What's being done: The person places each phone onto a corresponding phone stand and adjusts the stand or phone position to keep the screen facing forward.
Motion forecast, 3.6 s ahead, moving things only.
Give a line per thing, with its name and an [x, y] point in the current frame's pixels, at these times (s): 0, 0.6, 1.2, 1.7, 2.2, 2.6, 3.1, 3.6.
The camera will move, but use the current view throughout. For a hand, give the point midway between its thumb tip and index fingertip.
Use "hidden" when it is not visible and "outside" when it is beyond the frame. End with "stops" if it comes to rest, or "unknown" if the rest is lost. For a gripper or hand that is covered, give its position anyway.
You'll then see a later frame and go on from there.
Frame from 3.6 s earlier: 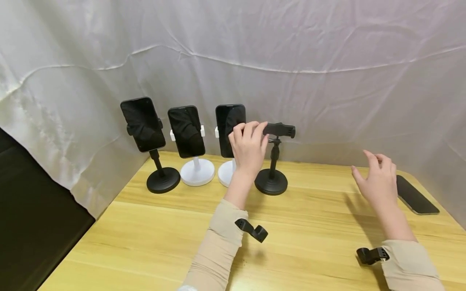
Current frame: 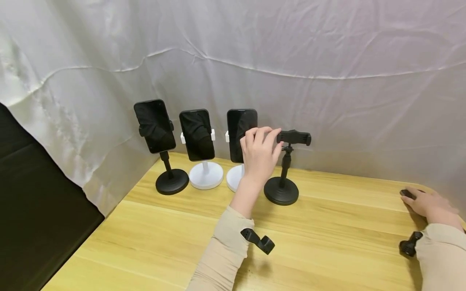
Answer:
black smartphone with light blue edge: hidden hidden [428, 211] [432, 212] [437, 203] [435, 199] [431, 196] [430, 196]

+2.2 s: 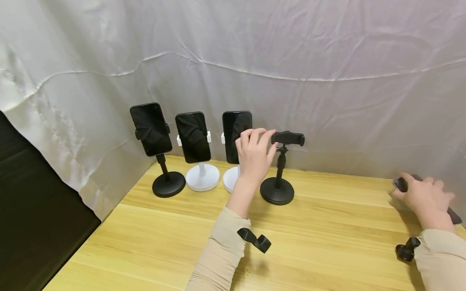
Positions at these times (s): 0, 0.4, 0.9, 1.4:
black smartphone with light blue edge: [426, 200] [424, 195] [421, 192] [419, 193]
right hand: [398, 181] [400, 172] [401, 167] [403, 169]

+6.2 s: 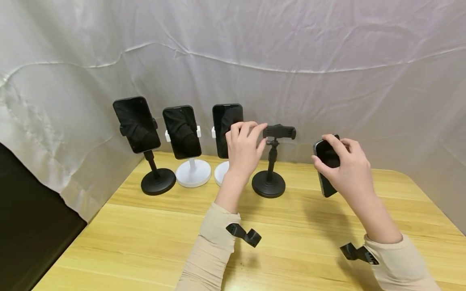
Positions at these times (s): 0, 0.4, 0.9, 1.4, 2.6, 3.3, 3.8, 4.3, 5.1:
black smartphone with light blue edge: [329, 166] [323, 167] [317, 168] [313, 164] [303, 154] [294, 146] [291, 139] [286, 134] [282, 131]
right hand: [320, 149] [314, 152] [308, 153] [306, 148] [298, 134] [292, 124] [292, 117] [288, 113] [284, 108]

